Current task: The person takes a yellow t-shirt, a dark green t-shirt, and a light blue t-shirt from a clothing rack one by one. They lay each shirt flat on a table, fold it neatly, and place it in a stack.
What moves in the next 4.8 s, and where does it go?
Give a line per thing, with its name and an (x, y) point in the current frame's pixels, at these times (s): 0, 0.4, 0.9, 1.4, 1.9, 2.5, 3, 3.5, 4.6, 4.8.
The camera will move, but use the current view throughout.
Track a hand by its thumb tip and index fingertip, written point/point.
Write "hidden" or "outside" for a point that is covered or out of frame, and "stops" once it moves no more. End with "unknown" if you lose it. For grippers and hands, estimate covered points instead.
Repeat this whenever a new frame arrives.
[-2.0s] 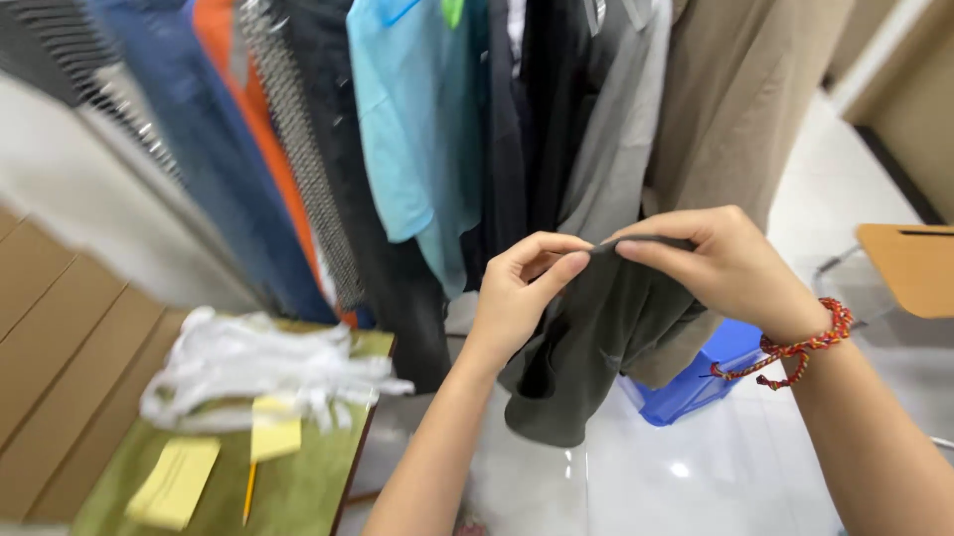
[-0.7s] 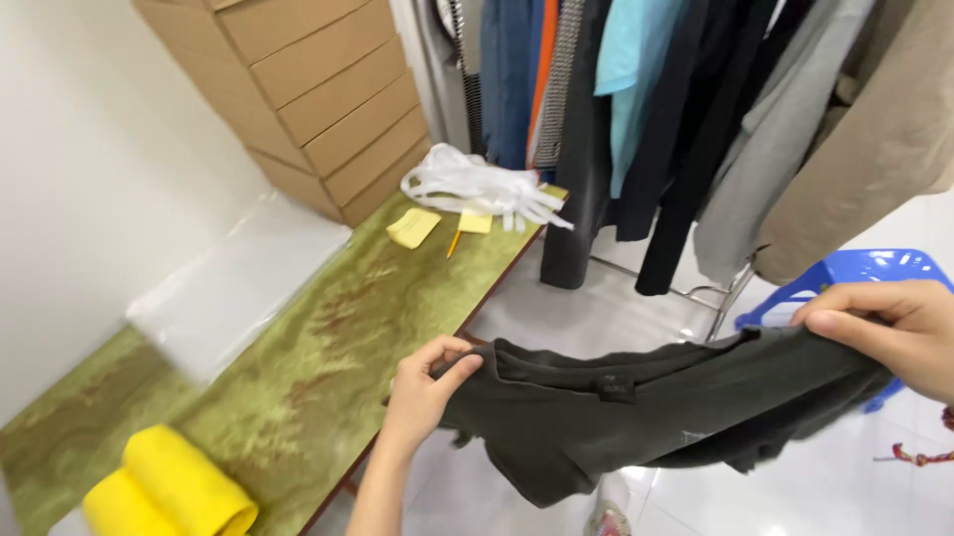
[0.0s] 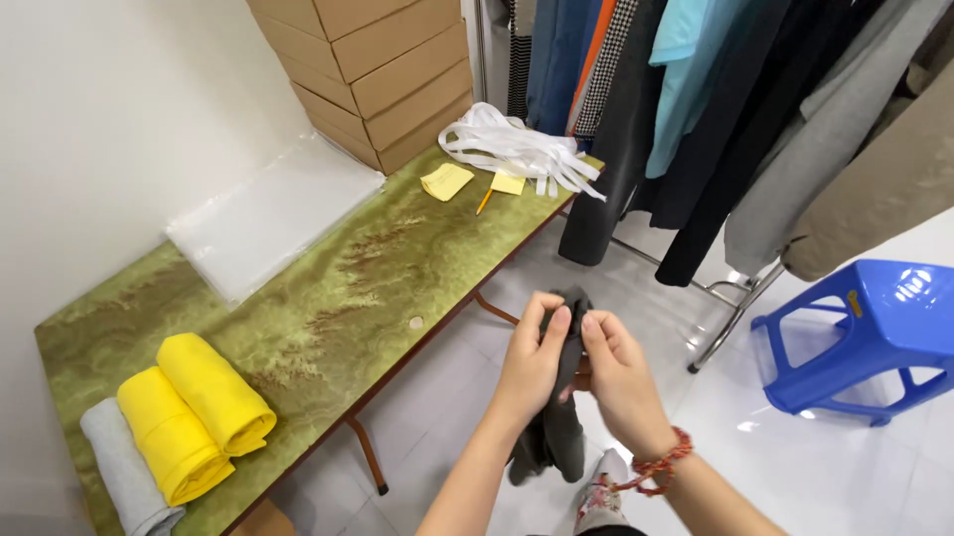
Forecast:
dark green t-shirt: (555, 402) (564, 387) (582, 394) (568, 374) (587, 337) (634, 331) (617, 293) (601, 288) (593, 249) (592, 221)
left hand: (564, 310)/(572, 312) (570, 288)/(583, 297) (567, 270)/(579, 285) (553, 296)/(555, 281) (559, 293)/(562, 293) (588, 335)/(581, 334) (501, 306)/(505, 303) (531, 332)/(514, 333) (555, 263)/(549, 246) (552, 279)/(549, 274)
right hand: (591, 325)/(569, 329) (587, 303)/(589, 271) (587, 286)/(603, 270) (594, 257)/(603, 248) (581, 281)/(590, 248) (613, 251)/(626, 226) (674, 189)/(687, 177) (702, 135)/(698, 136) (609, 140)/(607, 136) (592, 104)/(591, 101)

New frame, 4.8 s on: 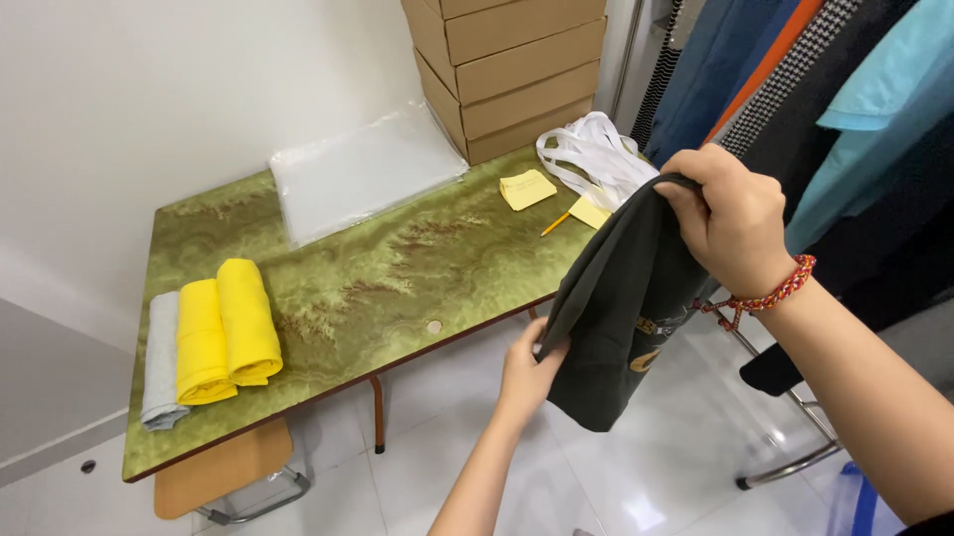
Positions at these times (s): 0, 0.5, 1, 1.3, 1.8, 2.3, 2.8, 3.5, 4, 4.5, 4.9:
dark green t-shirt: (626, 305) (593, 268) (571, 266) (595, 280) (659, 298) (628, 324) (541, 330) (472, 342) (447, 289) (370, 209) (378, 191)
left hand: (567, 345)/(566, 338) (453, 337)/(446, 345) (471, 383)/(468, 352) (518, 395)/(513, 390) (521, 379)/(523, 375) (479, 370)/(480, 366) (388, 396)/(390, 385) (318, 409)/(320, 404) (291, 361)/(288, 362) (232, 246)/(218, 267) (262, 217)/(266, 231)
right hand: (666, 177)/(668, 172) (625, 116)/(646, 122) (616, 104)/(627, 122) (632, 126)/(638, 138) (693, 138)/(699, 154) (692, 192)/(693, 208) (573, 195)/(584, 201) (524, 184)/(529, 190) (457, 104)/(474, 107) (352, 62)/(376, 60) (349, 72)/(364, 69)

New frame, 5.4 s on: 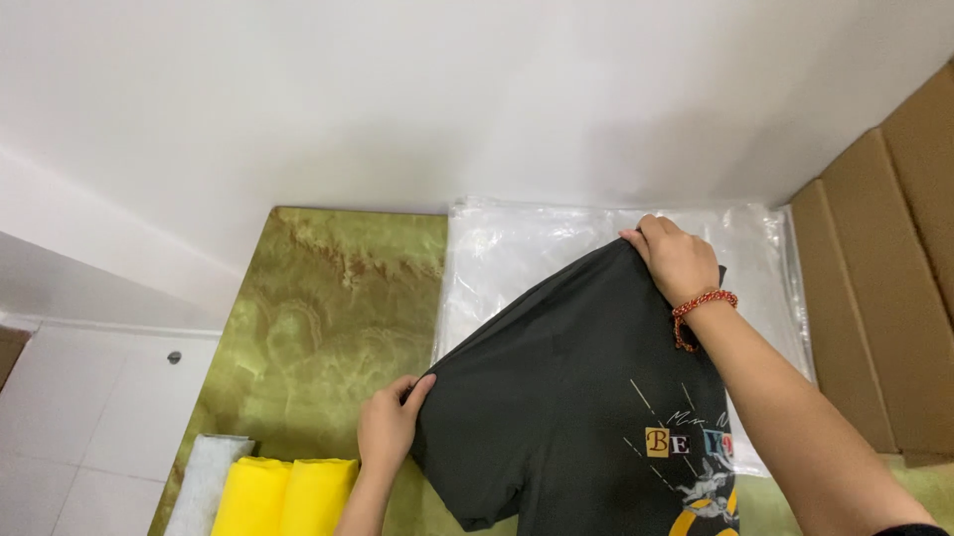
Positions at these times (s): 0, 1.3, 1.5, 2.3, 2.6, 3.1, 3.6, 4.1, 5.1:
dark green t-shirt: (604, 417) (608, 455) (624, 477) (632, 523) (630, 520) (619, 506) (621, 468) (624, 471) (614, 492)
left hand: (429, 380)/(426, 405) (438, 416)/(429, 382) (532, 446)/(521, 397) (560, 532)/(515, 464) (548, 523)/(528, 460) (512, 491)/(508, 461) (522, 494)/(524, 471) (509, 512)/(515, 496) (505, 512)/(484, 488)
right hand: (626, 234)/(652, 245) (490, 518)/(478, 479) (599, 424)/(558, 401) (662, 467)/(658, 445) (600, 507)/(645, 479) (671, 491)/(705, 475) (560, 283)/(577, 287) (572, 256)/(581, 262) (578, 435)/(575, 409)

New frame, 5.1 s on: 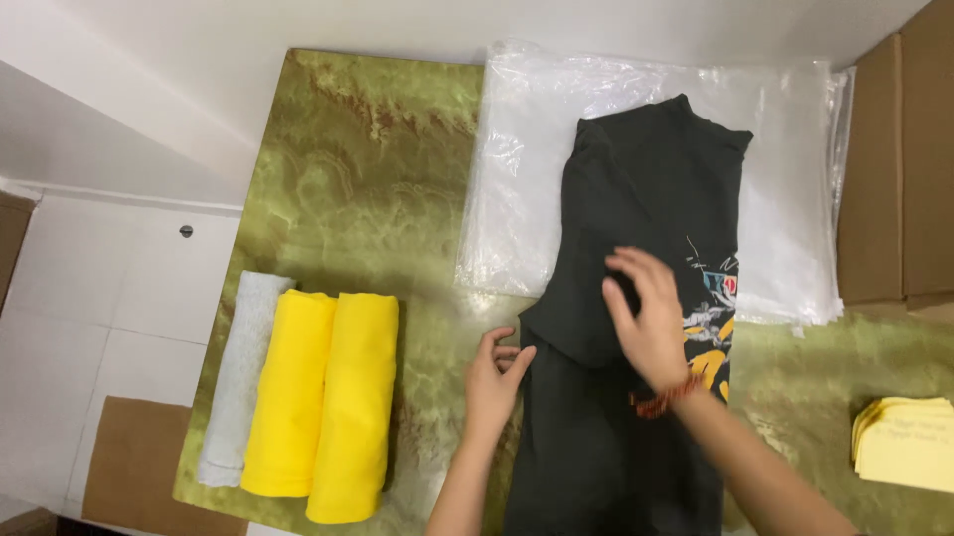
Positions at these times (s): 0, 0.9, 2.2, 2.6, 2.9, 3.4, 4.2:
dark green t-shirt: (634, 335) (628, 390) (629, 402) (624, 397) (625, 416) (628, 372) (622, 392)
left hand: (529, 352)/(509, 335) (517, 532)/(510, 515) outside/(497, 535) outside (496, 535)/(487, 517) (515, 452)/(507, 451) (531, 426)/(517, 408)
right hand: (608, 284)/(608, 261) outside outside outside outside/(718, 531) (704, 492)/(709, 489) (691, 453)/(713, 453)

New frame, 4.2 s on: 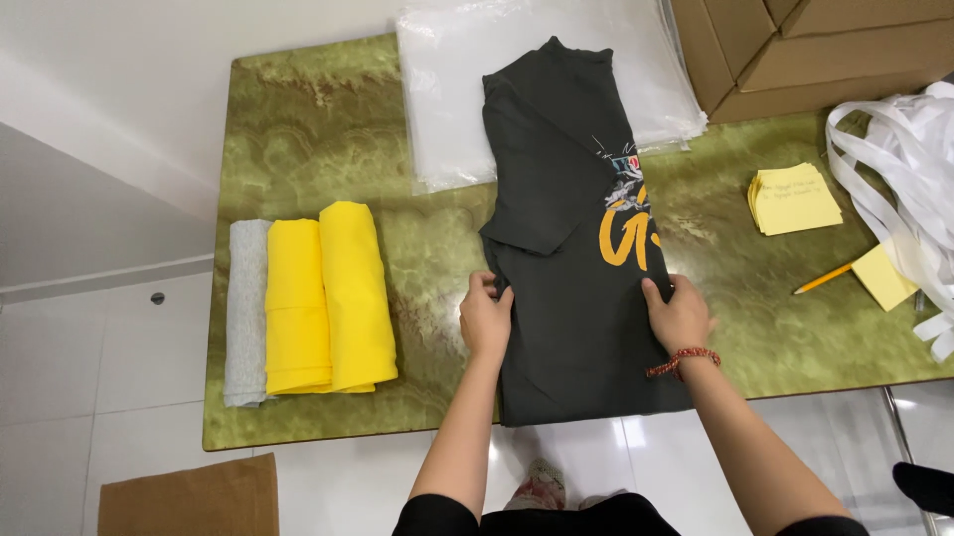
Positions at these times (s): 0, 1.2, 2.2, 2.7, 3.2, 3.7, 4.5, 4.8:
dark green t-shirt: (574, 246) (570, 246) (563, 200) (567, 215) (568, 234) (569, 261) (576, 298) (574, 299)
left hand: (508, 291)/(493, 283) (484, 244)/(476, 239) (494, 114)/(494, 103) (510, 135)/(505, 117) (509, 167)/(515, 158) (506, 196)/(507, 160) (521, 231)/(511, 199) (516, 238)/(517, 192)
right hand: (644, 280)/(663, 281) (624, 246)/(630, 218) (612, 96)/(607, 83) (607, 119)/(599, 103) (619, 172)/(612, 164) (610, 181)/(606, 157) (624, 215)/(626, 180) (629, 230)/(632, 209)

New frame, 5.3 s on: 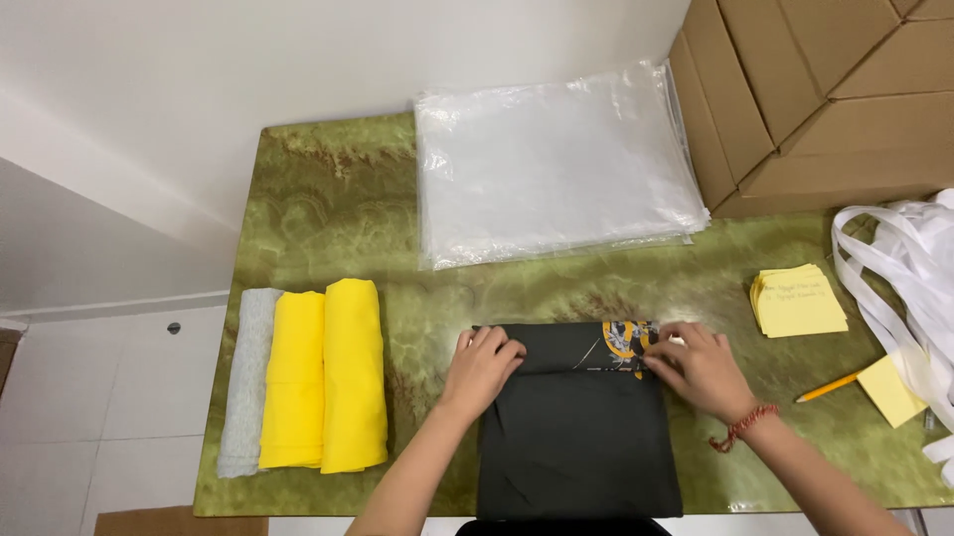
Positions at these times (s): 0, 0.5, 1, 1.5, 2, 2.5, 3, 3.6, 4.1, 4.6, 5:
dark green t-shirt: (577, 417) (575, 404) (568, 413) (565, 408) (583, 398) (580, 398) (581, 430) (581, 425) (587, 431) (588, 424) (491, 391)
left hand: (519, 359)/(517, 352) (516, 348)/(516, 307) (515, 374)/(516, 361) (518, 368)/(514, 319) (504, 370)/(528, 346) (526, 366)/(522, 310) (514, 420)/(511, 414) (523, 424)/(522, 368) (533, 449)/(523, 439) (530, 485)/(511, 417) (444, 467)/(422, 434)
right hand: (651, 362)/(653, 353) (631, 332)/(636, 316) (630, 384)/(638, 372) (625, 355)/(629, 329) (665, 371)/(653, 350) (649, 346)/(650, 317) (652, 441)/(656, 416) (653, 420)/(656, 391) (644, 449)/(658, 444) (631, 422)/(665, 376) (529, 333)/(529, 310)

